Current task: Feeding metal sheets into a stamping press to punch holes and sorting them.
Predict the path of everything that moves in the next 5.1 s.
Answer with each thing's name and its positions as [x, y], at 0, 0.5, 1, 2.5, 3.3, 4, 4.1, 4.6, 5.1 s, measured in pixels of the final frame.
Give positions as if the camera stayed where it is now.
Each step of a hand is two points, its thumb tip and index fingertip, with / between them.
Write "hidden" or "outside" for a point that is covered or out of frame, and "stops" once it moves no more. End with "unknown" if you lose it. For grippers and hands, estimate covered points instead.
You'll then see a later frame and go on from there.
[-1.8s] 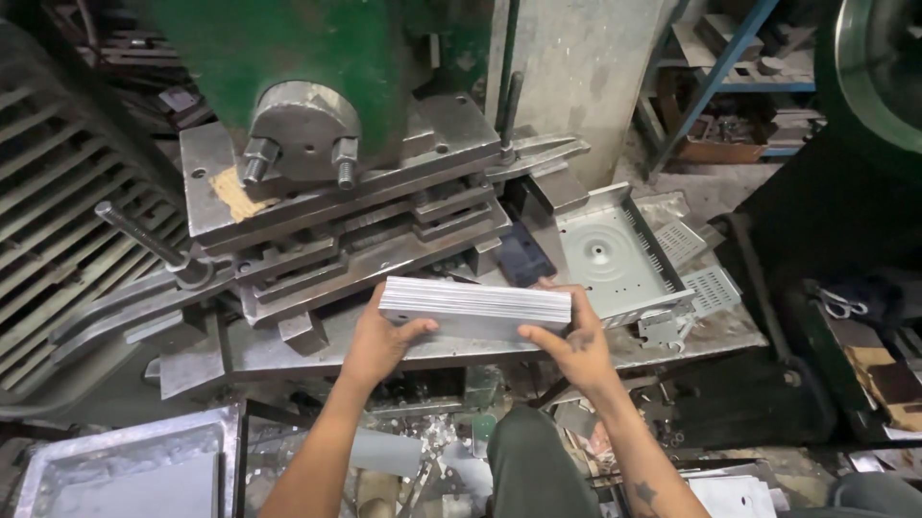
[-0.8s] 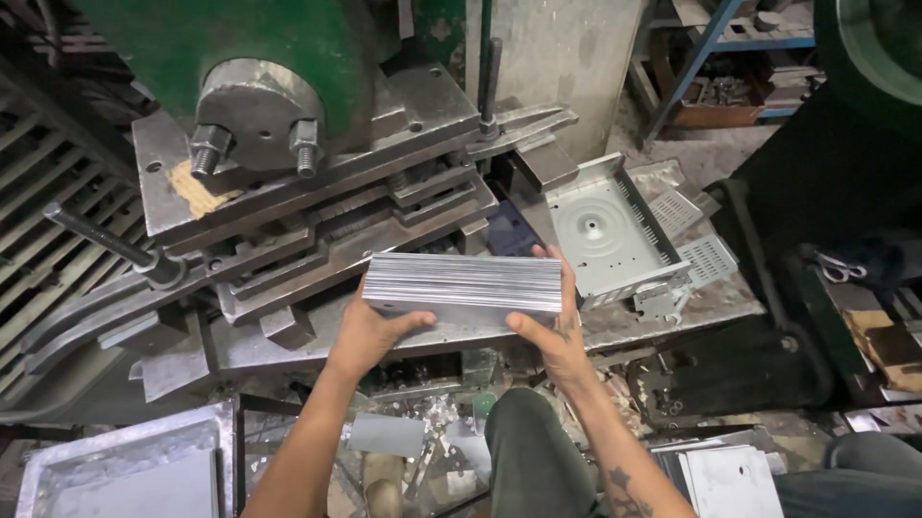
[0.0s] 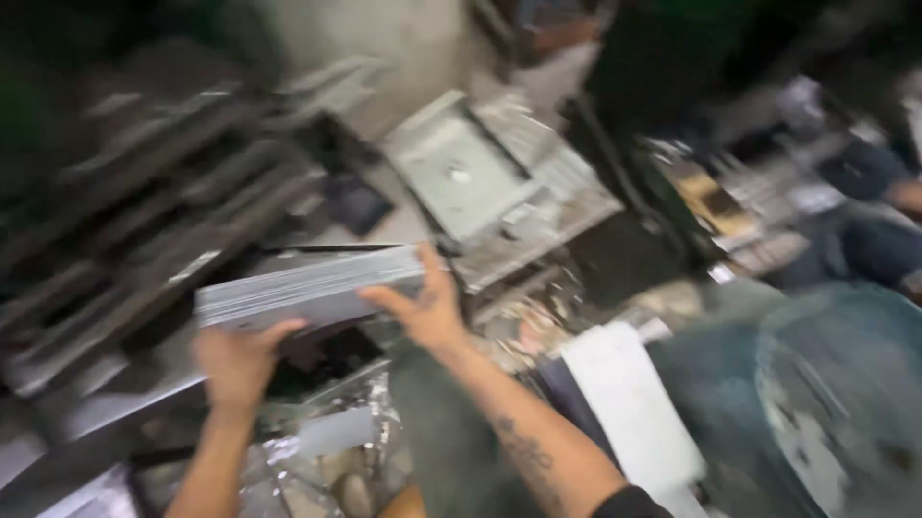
thick stack of punched metal sheets: [311, 291] outside outside outside [626, 503] [636, 504] [647, 515] [645, 496] [645, 489]
left hand: [297, 323]/[257, 343] [557, 469]/[523, 440] outside outside outside outside/[532, 493] [473, 472]/[476, 427] [389, 378]/[393, 355] [403, 368]/[408, 354]
right hand: [364, 298]/[393, 256] outside outside outside outside outside outside [642, 490]/[625, 479] [624, 442]/[610, 432]

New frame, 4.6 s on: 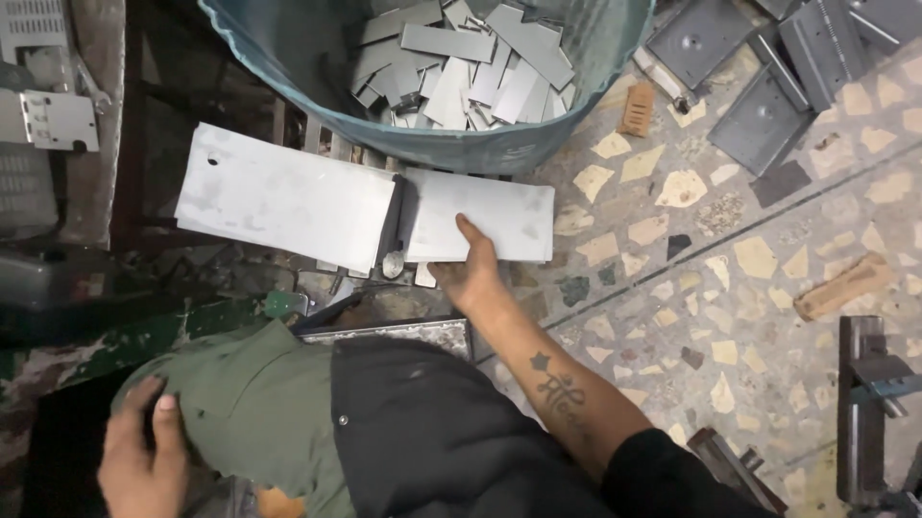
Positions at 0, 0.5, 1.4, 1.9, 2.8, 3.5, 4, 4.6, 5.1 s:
thick stack of punched metal sheets: [475, 219] [469, 215] [466, 230] [462, 232] [458, 229] [450, 235] [448, 240] [446, 244] [462, 238]
left hand: [169, 409]/[153, 388] [150, 398]/[147, 379] [132, 368]/[114, 377] [136, 358]/[97, 385] [137, 349]/[94, 363] [118, 343]/[93, 366] [109, 351]/[68, 363] [95, 368]/[68, 394] [103, 352]/[95, 363]
right hand: [462, 221]/[459, 222] [416, 204]/[410, 206] [492, 225]/[523, 206] [487, 226]/[510, 202] [474, 227]/[503, 197] [486, 212]/[487, 223] [489, 215]/[494, 224] [489, 223]/[501, 228] [507, 234]/[523, 238]

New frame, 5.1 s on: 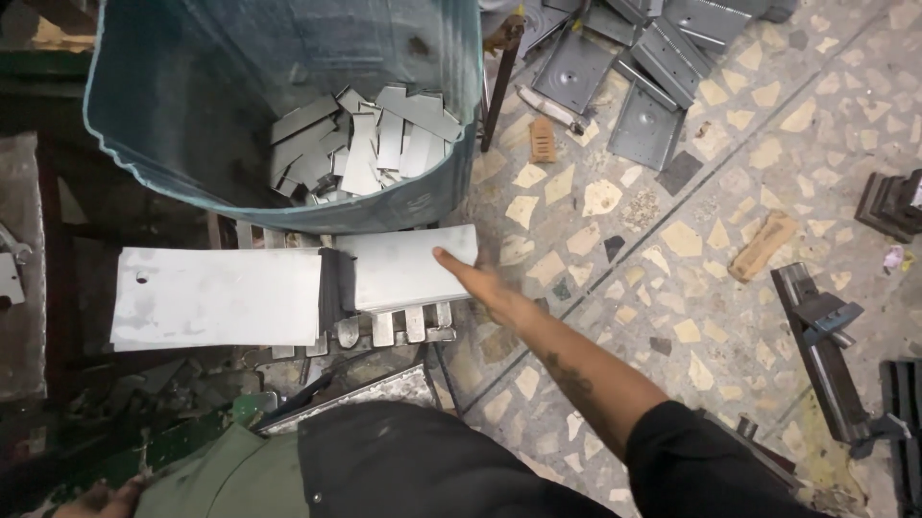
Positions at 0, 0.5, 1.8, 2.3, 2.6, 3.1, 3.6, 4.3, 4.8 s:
left hand: [131, 483]/[127, 497] [145, 473]/[122, 503] outside outside outside outside outside outside outside
right hand: [439, 250]/[468, 250] [464, 229]/[480, 238] unknown

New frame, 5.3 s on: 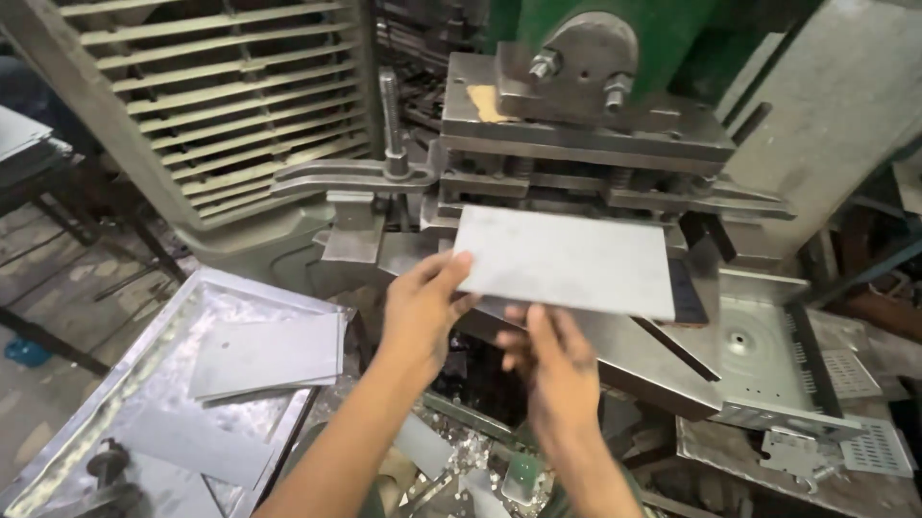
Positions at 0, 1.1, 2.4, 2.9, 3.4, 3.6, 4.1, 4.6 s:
rectangular metal sheet: [565, 262] [560, 199] hidden [524, 346] [562, 312] stops
rectangular metal sheet: hidden hidden [217, 396] [230, 385] [245, 371] [387, 293] [538, 221] [547, 203]
left hand: [457, 261]/[467, 257] [305, 347]/[317, 346] [114, 428]/[125, 422] unknown
right hand: [538, 315]/[526, 299] [563, 211]/[554, 209] [569, 210]/[560, 212] [537, 371]/[527, 362] [540, 372]/[518, 378] [503, 389]/[498, 373] [537, 234]/[527, 239] [559, 209]/[551, 212]

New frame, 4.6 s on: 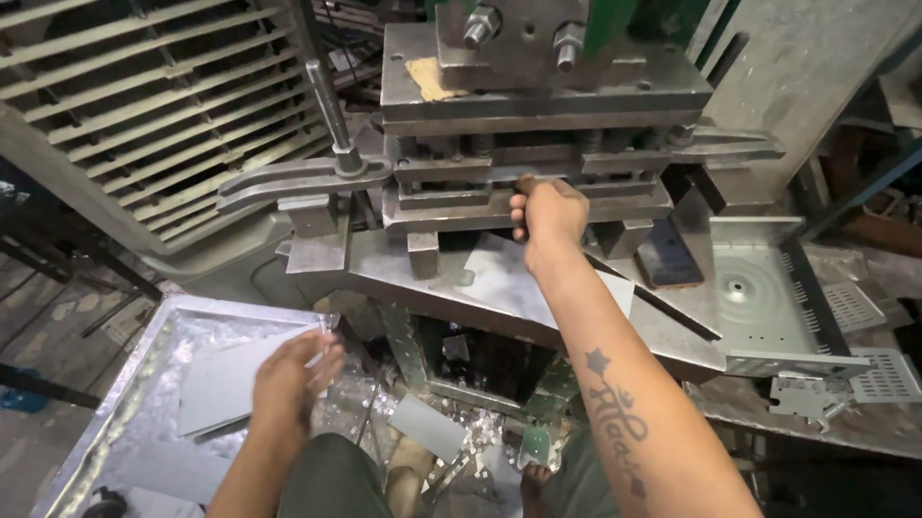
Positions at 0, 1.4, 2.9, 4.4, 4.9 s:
rectangular metal sheet: [519, 174] [508, 320] [538, 291] stops
rectangular metal sheet: hidden [251, 377] [516, 206] hidden [542, 197]
rectangular metal sheet: hidden hidden [255, 380] [260, 375] [234, 383]
left hand: [305, 346]/[317, 334] [191, 439]/[193, 443] [425, 225]/[445, 231] [210, 438]/[222, 446] [179, 447]/[185, 434]
right hand: [531, 180]/[524, 184] [514, 332]/[504, 334] [526, 232]/[515, 237] [538, 181]/[527, 183] [540, 222]/[531, 218]

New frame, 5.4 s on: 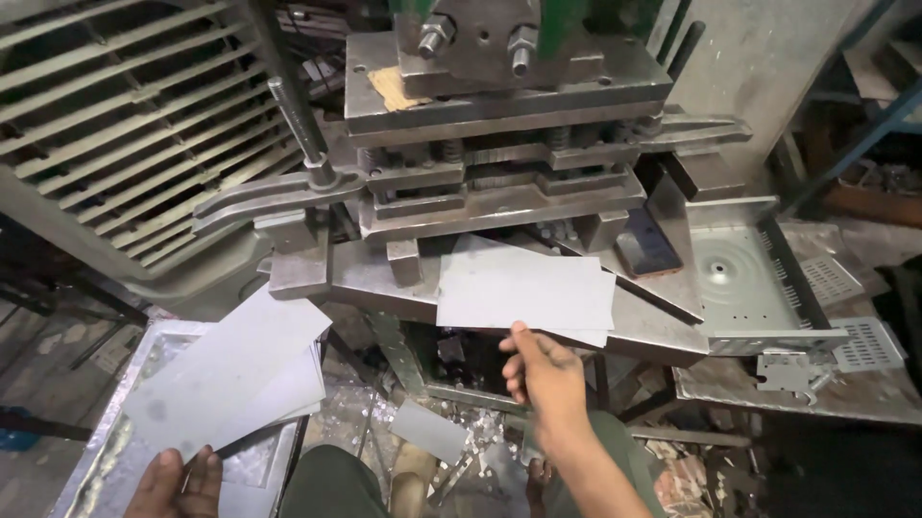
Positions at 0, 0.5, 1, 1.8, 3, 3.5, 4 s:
rectangular metal sheet: [225, 374] [261, 396] [461, 262] [503, 172] hidden [544, 294] [532, 297]
left hand: [164, 460]/[173, 457] [230, 482]/[246, 459] [367, 332]/[382, 318] [269, 357]/[277, 344] unknown
right hand: [518, 330]/[504, 347] [537, 388]/[519, 407] [493, 343]/[486, 307] [516, 183]/[509, 181] [499, 184]/[491, 184] [529, 332]/[523, 333] [498, 368]/[483, 372]

